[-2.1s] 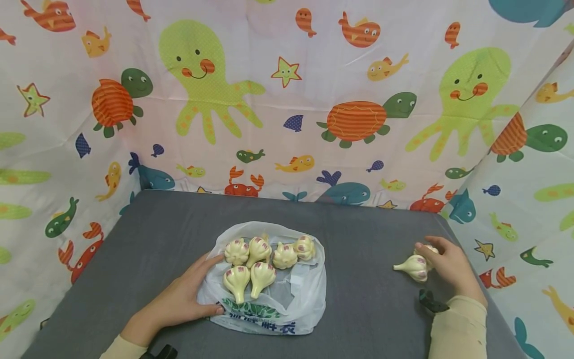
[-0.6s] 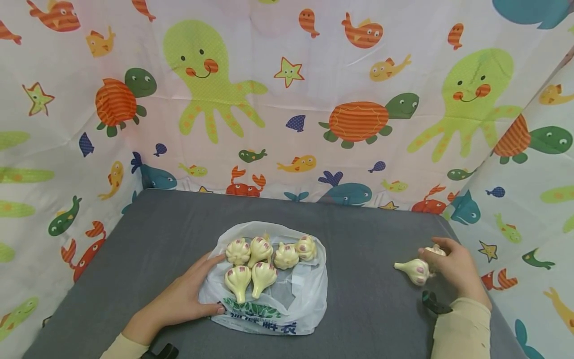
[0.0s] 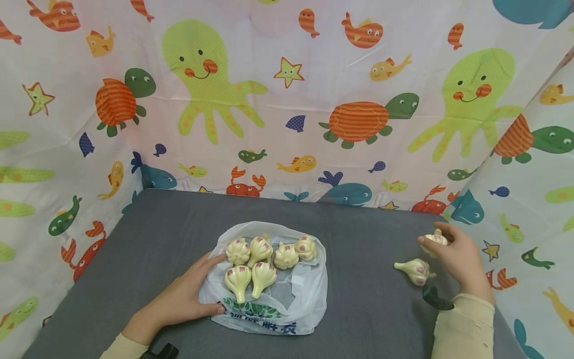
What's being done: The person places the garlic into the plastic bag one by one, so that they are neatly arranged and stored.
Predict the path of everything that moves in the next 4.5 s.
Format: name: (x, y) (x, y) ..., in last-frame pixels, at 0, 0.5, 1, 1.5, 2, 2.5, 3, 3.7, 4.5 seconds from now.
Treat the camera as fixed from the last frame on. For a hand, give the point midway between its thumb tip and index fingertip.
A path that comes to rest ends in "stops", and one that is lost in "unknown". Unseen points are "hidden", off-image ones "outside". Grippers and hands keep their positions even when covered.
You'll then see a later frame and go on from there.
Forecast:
garlic bulb: (435, 243) (434, 237) (432, 230) (425, 225) (411, 224) (391, 224) (368, 228) (343, 235) (327, 241)
right hand: (427, 229) (423, 224) (421, 218) (414, 215) (399, 214) (380, 215) (357, 221) (334, 230) (318, 238)

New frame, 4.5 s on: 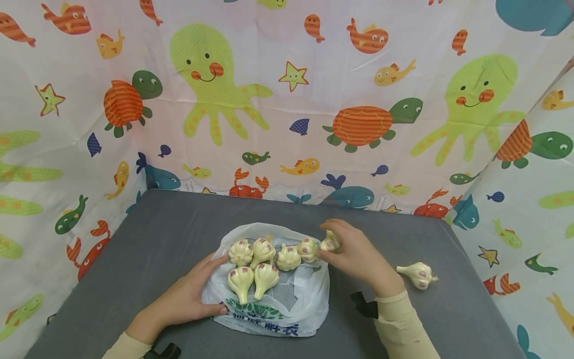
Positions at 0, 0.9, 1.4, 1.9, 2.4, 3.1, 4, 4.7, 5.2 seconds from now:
garlic bulb: (330, 243) (313, 251) (304, 258) (297, 264) (293, 270) (288, 277) stops
right hand: (321, 241) (305, 250) (297, 256) (288, 263) (283, 261) (279, 266) (278, 266) (287, 260) (303, 248)

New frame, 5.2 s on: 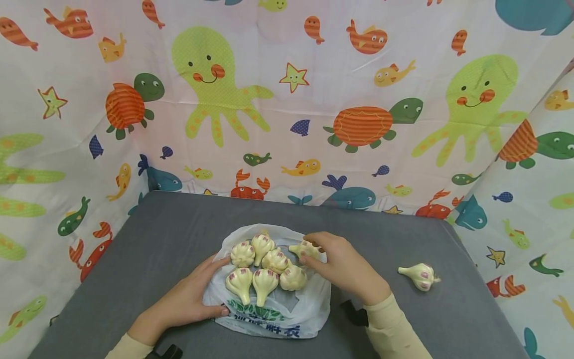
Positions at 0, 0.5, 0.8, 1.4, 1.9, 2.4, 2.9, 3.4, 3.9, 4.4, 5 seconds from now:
right hand: (304, 249) (324, 239) (338, 234) (364, 229) (378, 232) (390, 241) (400, 252) (410, 260) (411, 263) (408, 263) (406, 257)

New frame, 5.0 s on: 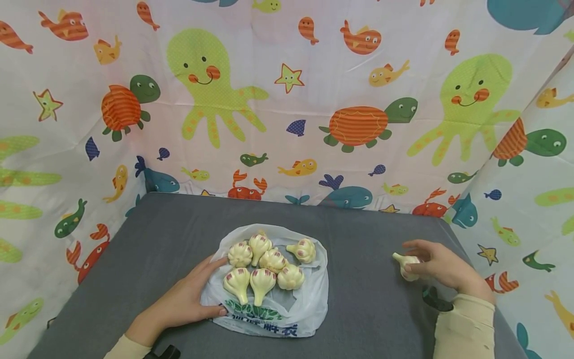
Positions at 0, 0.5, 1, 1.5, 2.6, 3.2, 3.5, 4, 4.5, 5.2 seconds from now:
garlic bulb: (410, 266) (406, 260) (402, 254) (398, 250) (375, 244) (361, 245) (349, 248) (331, 252) (315, 256) (305, 260)
right hand: (402, 255) (399, 250) (394, 245) (390, 242) (369, 239) (356, 241) (344, 245) (326, 251) (312, 255) (302, 259)

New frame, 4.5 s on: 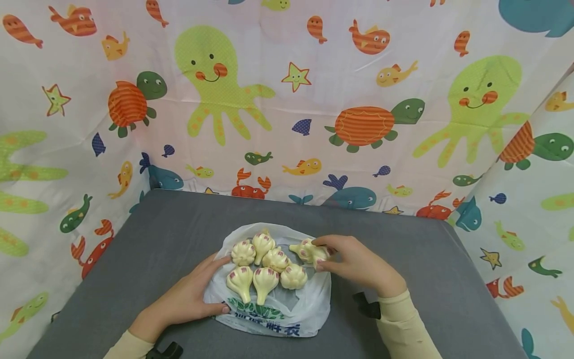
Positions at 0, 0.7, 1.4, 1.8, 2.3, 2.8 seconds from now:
garlic bulb: (319, 256) (309, 260) (301, 267) (299, 271) stops
right hand: (316, 255) (305, 258) (296, 266) (292, 271) (293, 269) (300, 255)

